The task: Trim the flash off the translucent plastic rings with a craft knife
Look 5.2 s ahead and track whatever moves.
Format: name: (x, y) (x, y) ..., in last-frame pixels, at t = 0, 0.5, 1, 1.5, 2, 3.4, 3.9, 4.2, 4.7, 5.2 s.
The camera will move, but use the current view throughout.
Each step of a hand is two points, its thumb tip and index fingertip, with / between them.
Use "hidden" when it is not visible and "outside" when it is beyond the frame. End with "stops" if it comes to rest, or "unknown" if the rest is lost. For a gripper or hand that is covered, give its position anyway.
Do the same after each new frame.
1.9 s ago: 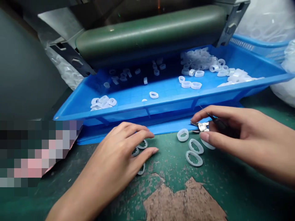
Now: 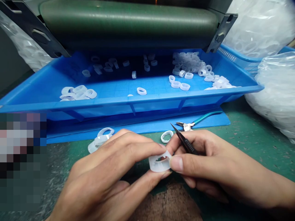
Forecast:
black craft knife: (188, 146) (190, 136) (182, 155) (178, 157) (181, 154) hidden (189, 148) (189, 145) stops
translucent plastic ring: (160, 162) (149, 158) (142, 156) (140, 158) (137, 157) (138, 159) (160, 182) (155, 182) (152, 175) (157, 178)
right hand: (153, 177)/(170, 168) (162, 150)/(175, 167) (178, 171)/(171, 154) (174, 171)/(170, 160) (173, 167)/(167, 152) unknown

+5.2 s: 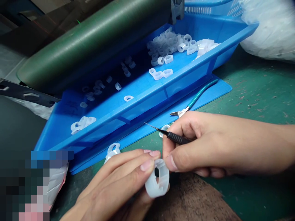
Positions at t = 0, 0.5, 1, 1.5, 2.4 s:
translucent plastic ring: (158, 179) (159, 181) (157, 181) (149, 160) (151, 162)
right hand: (168, 181)/(174, 174) (167, 185)/(175, 173) (160, 172)/(171, 176) (157, 181)/(165, 167) (152, 153)/(161, 159)

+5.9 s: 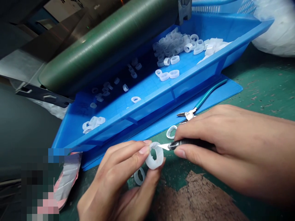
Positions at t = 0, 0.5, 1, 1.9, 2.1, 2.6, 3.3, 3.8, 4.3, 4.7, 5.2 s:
black craft knife: (190, 144) (193, 133) (201, 117) (197, 134) (192, 137) (193, 131) (186, 144) (187, 143) (187, 153) (188, 157) (186, 164)
translucent plastic ring: (154, 155) (154, 156) (180, 136) hidden hidden hidden (178, 125) stops
translucent plastic ring: hidden hidden (125, 165) (151, 158) (164, 175) (164, 172) (146, 157) (147, 159) (151, 162) (151, 162) (151, 166)
left hand: (150, 158)/(151, 154) (148, 160)/(147, 157) (141, 146)/(139, 136) (143, 159)/(155, 152) (156, 171)/(174, 165) (161, 174)/(166, 152) (159, 162)/(144, 141) (157, 166)/(151, 138) (153, 168)/(157, 144) (151, 170)/(152, 145) (153, 174)/(154, 151)
right hand: (181, 153)/(182, 163) (174, 139)/(184, 152) (179, 133)/(197, 139) (156, 177)/(170, 160) (150, 182)/(166, 172) (158, 188)/(166, 162) (176, 147)/(188, 168) (179, 148)/(200, 170) (175, 156)/(199, 176) (181, 159)/(208, 187) (153, 170)/(176, 169)

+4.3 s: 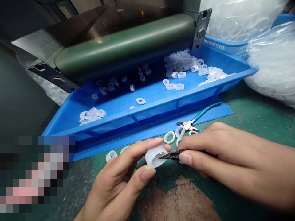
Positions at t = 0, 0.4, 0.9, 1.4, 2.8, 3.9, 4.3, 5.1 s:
black craft knife: (184, 155) (184, 159) (184, 163) (183, 162) (184, 170) (185, 169) (186, 167) (188, 161)
translucent plastic ring: (156, 157) (155, 157) (156, 159) (156, 159) (158, 169) (160, 169) (156, 166) (155, 164)
left hand: (155, 163)/(162, 143) (155, 163)/(156, 143) (158, 165)/(158, 148) (160, 165)/(158, 146) (165, 176)/(163, 155) (162, 180)/(167, 154) (159, 176)/(163, 153) (158, 175)/(161, 151)
right hand: (175, 156)/(191, 177) (179, 159)/(198, 186) (159, 162)/(173, 167) (166, 163)/(174, 168) (174, 172)/(201, 189) (169, 181)/(201, 196) (173, 184)/(197, 198) (179, 164)/(198, 189)

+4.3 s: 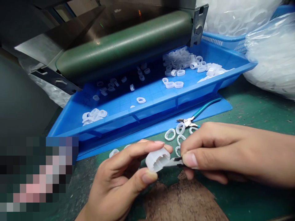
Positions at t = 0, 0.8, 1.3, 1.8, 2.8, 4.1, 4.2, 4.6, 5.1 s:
black craft knife: (186, 161) (188, 156) (188, 156) (186, 156) (184, 152) stops
translucent plastic ring: (158, 160) (157, 159) (156, 159) (155, 158) (154, 154) stops
left hand: (160, 169)/(163, 147) (160, 168)/(162, 145) (159, 167)/(160, 145) (161, 165)/(159, 146) (161, 163)/(157, 144) (162, 165)/(161, 144) (163, 166)/(162, 144) (163, 164)/(161, 142) (162, 164)/(159, 142)
right hand: (174, 176)/(198, 189) (179, 158)/(199, 181) (147, 171)/(151, 160) (148, 174)/(147, 160) (172, 160)/(173, 165) (181, 154)/(187, 165) (180, 155)/(188, 165) (181, 156)/(191, 169) (182, 155)/(195, 166)

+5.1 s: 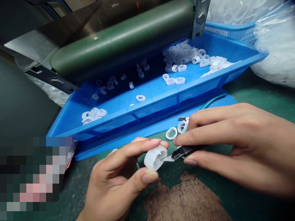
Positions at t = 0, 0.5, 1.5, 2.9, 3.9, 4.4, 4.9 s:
black craft knife: (186, 151) (187, 154) (186, 151) (193, 130) (187, 138) (193, 131) (196, 129)
translucent plastic ring: (155, 158) (155, 160) (155, 157) (162, 159) (170, 163) (161, 152) (165, 150)
left hand: (162, 168)/(159, 144) (163, 172)/(160, 147) (163, 168)/(158, 145) (169, 169)/(168, 155) (171, 171)/(175, 163) (161, 159)/(167, 143) (161, 159)/(164, 140)
right hand: (184, 156)/(199, 169) (179, 158)/(183, 169) (181, 155)/(174, 163) (172, 163)/(196, 160) (171, 172)/(189, 173) (157, 170)/(185, 168) (160, 169)/(180, 162)

